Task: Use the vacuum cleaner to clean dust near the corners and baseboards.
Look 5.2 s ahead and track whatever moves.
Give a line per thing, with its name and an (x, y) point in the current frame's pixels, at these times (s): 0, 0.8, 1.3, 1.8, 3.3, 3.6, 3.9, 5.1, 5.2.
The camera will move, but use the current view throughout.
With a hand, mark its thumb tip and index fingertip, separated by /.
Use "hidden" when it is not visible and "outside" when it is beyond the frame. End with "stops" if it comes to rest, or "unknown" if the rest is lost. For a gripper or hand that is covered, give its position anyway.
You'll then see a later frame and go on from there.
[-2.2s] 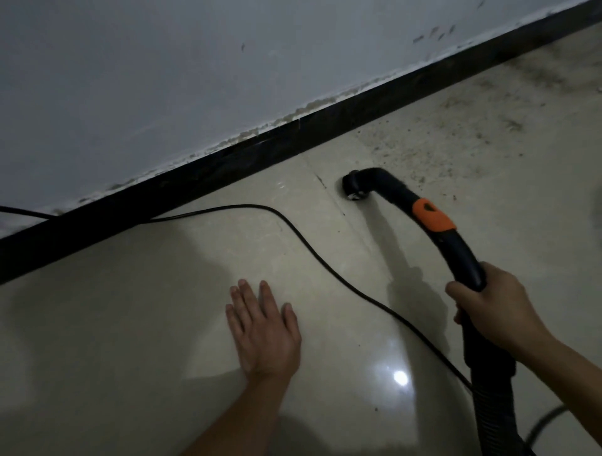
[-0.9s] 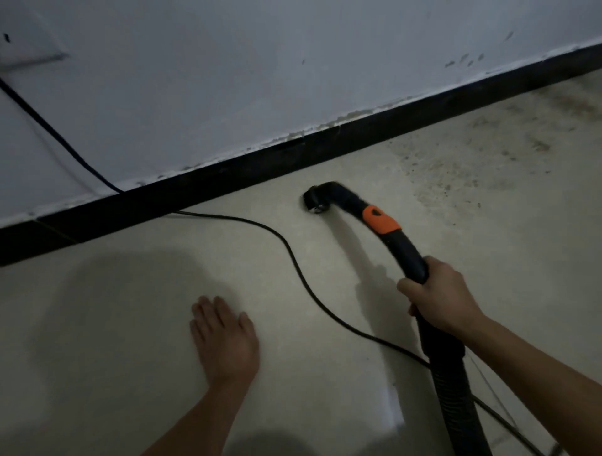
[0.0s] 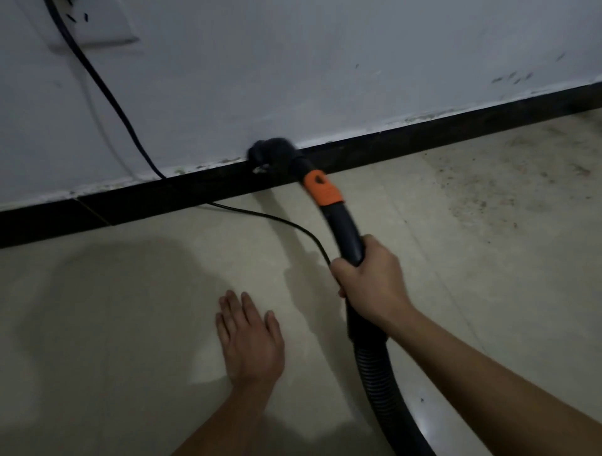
black vacuum hose wand with orange collar: (324, 190) (493, 308) outside outside (538, 175) (548, 185) (564, 197) outside (585, 305)
left hand: (268, 315)/(242, 302) (270, 318)/(251, 299) (330, 311)/(330, 289) (364, 266)/(359, 247) (387, 243)/(367, 228) (389, 241)/(367, 227) (386, 243)/(366, 227) (370, 291)/(359, 265) (368, 297)/(358, 271)
right hand: (335, 261)/(347, 258) (526, 400)/(540, 397) outside outside (544, 232)/(555, 225) (558, 246)/(571, 238) (570, 259)/(582, 251) outside outside

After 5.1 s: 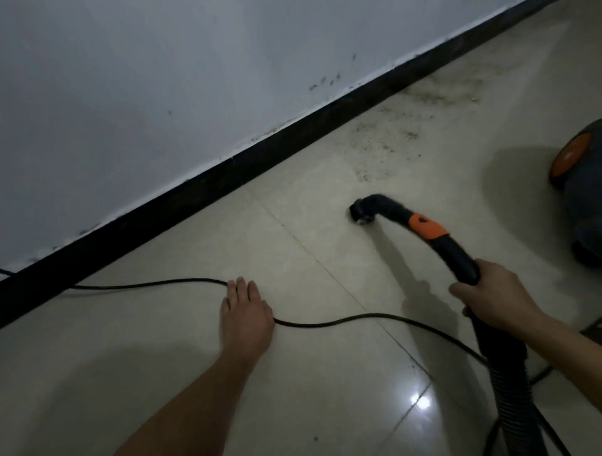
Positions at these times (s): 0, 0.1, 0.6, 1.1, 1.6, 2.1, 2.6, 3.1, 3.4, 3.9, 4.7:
black vacuum hose wand with orange collar: (428, 228) (409, 245) (470, 273) (398, 252) (310, 200) (377, 227) (442, 171) (374, 133) (369, 133) (409, 132) (445, 169)
left hand: (261, 299)/(248, 280) (261, 305)/(249, 285) (253, 325)/(252, 296) (248, 331)/(254, 294) (243, 344)/(243, 311) (270, 249)/(262, 235) (302, 217)/(285, 205) stops
right hand: (452, 288)/(460, 281) (448, 306)/(456, 298) (507, 341)/(519, 340) (422, 304)/(435, 303) (329, 238)/(342, 235) (393, 282)/(399, 277) (441, 217)/(447, 217) (384, 169)/(390, 168) (382, 169)/(388, 165) (421, 171)/(427, 167) (454, 216)/(460, 211)

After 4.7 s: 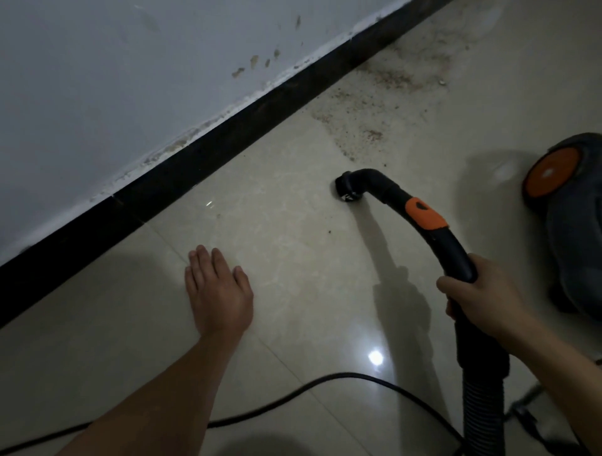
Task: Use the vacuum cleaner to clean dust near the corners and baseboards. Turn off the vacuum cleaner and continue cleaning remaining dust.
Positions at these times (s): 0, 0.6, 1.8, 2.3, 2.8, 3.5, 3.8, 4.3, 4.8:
black vacuum hose wand with orange collar: (426, 214) (465, 273) (297, 204) (406, 278) outside hidden hidden outside outside
gray and orange vacuum cleaner canister: (577, 216) (577, 216) (577, 216) (577, 216) (577, 216) (577, 216) (577, 216) outside outside
left hand: (234, 272)/(211, 256) (233, 273)/(210, 256) (233, 273)/(216, 255) (202, 356)/(195, 330) outside unknown
right hand: (438, 284)/(445, 277) (475, 351)/(486, 346) (325, 261)/(331, 253) (429, 360)/(440, 353) outside unknown

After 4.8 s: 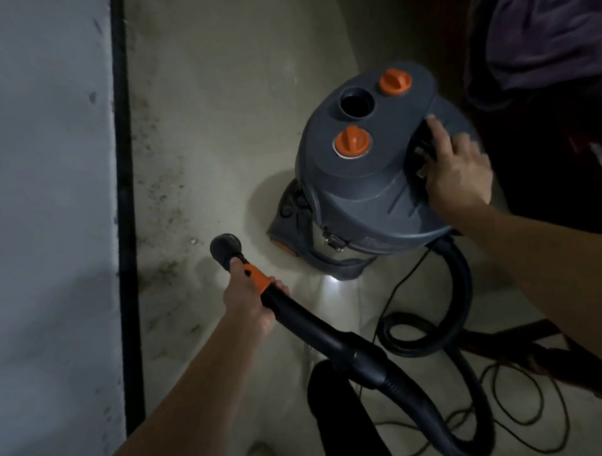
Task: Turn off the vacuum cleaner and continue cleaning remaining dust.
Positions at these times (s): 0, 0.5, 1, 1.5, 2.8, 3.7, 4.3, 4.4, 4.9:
black vacuum hose wand with orange collar: (259, 280) (286, 165) (280, 184) (222, 295) (209, 300) (180, 339) (193, 328) (190, 329) (204, 307)
gray and orange vacuum cleaner canister: (381, 169) (395, 45) (247, 364) stops
left hand: (240, 255)/(259, 269) (276, 144)/(287, 158) (272, 153)/(280, 179) (199, 295)/(223, 301) (202, 405)/(194, 402) (200, 408)/(189, 403) stops
right hand: (428, 159)/(437, 116) (436, 13)/outside (396, 46)/(405, 11) (297, 291)/(293, 278) (245, 310)/(248, 304) (223, 339)/(223, 333) (236, 329)/(235, 324) (233, 331)/(232, 325) (245, 312)/(246, 308)

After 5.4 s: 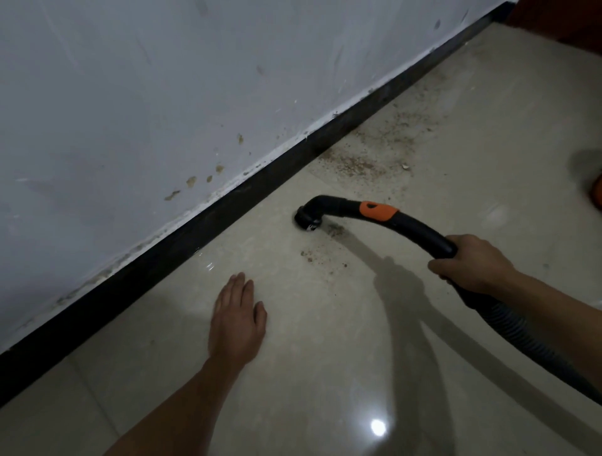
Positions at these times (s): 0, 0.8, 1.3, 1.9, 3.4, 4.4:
black vacuum hose wand with orange collar: (378, 212) (389, 233) (446, 234) (430, 261) (486, 194) (377, 161)
left hand: (258, 303)/(248, 287) (258, 306)/(247, 286) (257, 308)/(246, 287) (257, 311)/(245, 291) (324, 237)/(312, 222) (326, 230)/(311, 225)
right hand: (428, 266)/(435, 259) (447, 294)/(452, 289) (507, 299)/(514, 294) (490, 330)/(498, 319) (505, 254)/(518, 252) (417, 204)/(421, 198)

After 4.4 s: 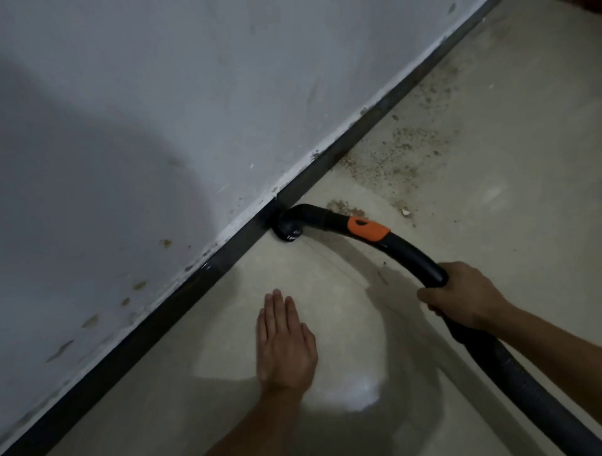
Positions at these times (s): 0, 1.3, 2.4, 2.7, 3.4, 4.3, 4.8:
black vacuum hose wand with orange collar: (369, 229) (449, 222) (457, 262) (498, 266) (563, 266) (436, 158) (436, 165)
left hand: (302, 325)/(285, 306) (334, 336)/(303, 315) (352, 335)/(316, 315) (352, 340)/(320, 320) (369, 336)/(344, 314) (379, 309)/(347, 287) (379, 309)/(346, 287)
right hand: (420, 297)/(426, 292) (489, 281)/(496, 277) (513, 320)/(518, 311) (558, 333)/(560, 323) outside (447, 210)/(456, 211) (460, 216)/(467, 215)

